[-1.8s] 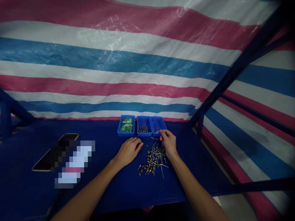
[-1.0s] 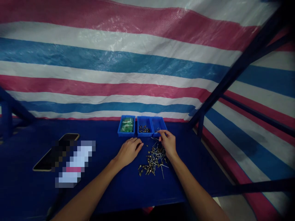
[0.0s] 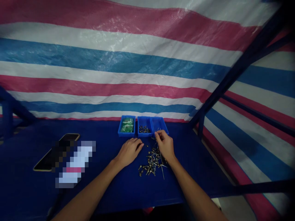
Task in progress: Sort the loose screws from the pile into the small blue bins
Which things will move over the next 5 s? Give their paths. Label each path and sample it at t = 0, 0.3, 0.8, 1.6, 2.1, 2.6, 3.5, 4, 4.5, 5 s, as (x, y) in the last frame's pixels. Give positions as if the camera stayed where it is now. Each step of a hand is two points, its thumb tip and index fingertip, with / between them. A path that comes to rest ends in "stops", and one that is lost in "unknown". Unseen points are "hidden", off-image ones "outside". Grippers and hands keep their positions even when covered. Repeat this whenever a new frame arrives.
right hand: (156, 133)/(155, 135) (147, 143)/(146, 140) (148, 144)/(149, 144) (148, 144)/(149, 143) (150, 141)/(152, 140) (151, 141)/(153, 140) (154, 140)/(157, 140) (152, 140)/(152, 139) (154, 137)/(153, 138) (152, 135)/(151, 134)

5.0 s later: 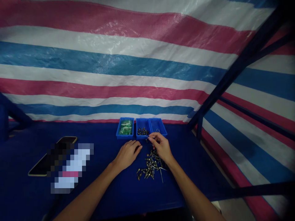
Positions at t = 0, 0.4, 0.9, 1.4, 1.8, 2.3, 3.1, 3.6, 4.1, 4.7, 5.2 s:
long thin silver screw: (147, 137) (147, 137) (147, 138) (148, 136) (149, 136) (148, 137) (151, 135) (154, 133) (157, 133) stops
right hand: (150, 138)/(150, 137) (151, 137)/(150, 137) (150, 138)/(150, 135) (151, 137)/(151, 135) (152, 136)/(151, 134) (151, 137)/(152, 138) (154, 135)/(154, 133) (156, 134)/(155, 134) (159, 134)/(157, 133) (162, 134)/(160, 133) (162, 134)/(159, 133)

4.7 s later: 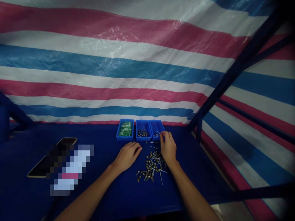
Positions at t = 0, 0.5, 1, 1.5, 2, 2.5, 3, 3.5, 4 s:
right hand: (162, 135)/(160, 135) (162, 136)/(158, 134) (162, 135)/(158, 133) (161, 135)/(158, 134) (148, 145)/(146, 143) (145, 150)/(148, 150) (145, 149)/(148, 151) (143, 151)/(148, 153) (146, 146)/(145, 147)

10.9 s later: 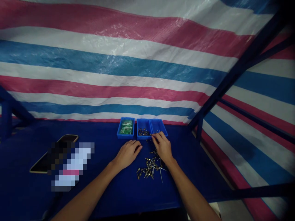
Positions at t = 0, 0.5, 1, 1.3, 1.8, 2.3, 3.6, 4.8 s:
right hand: (153, 137)/(151, 135) (153, 137)/(151, 135) (145, 145)/(145, 143) (148, 144)/(148, 143) (149, 143)/(150, 144) (148, 143)/(150, 143) (148, 142)/(146, 142) (150, 140)/(150, 143)

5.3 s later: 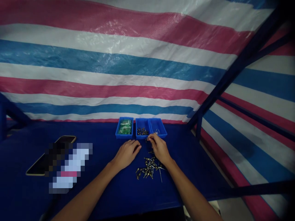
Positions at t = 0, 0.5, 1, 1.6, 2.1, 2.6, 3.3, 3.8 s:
right hand: (151, 139)/(148, 138) (150, 140)/(151, 146) (151, 139)/(149, 139) (149, 141)/(148, 142) (150, 139)/(146, 139) (150, 139)/(147, 140) stops

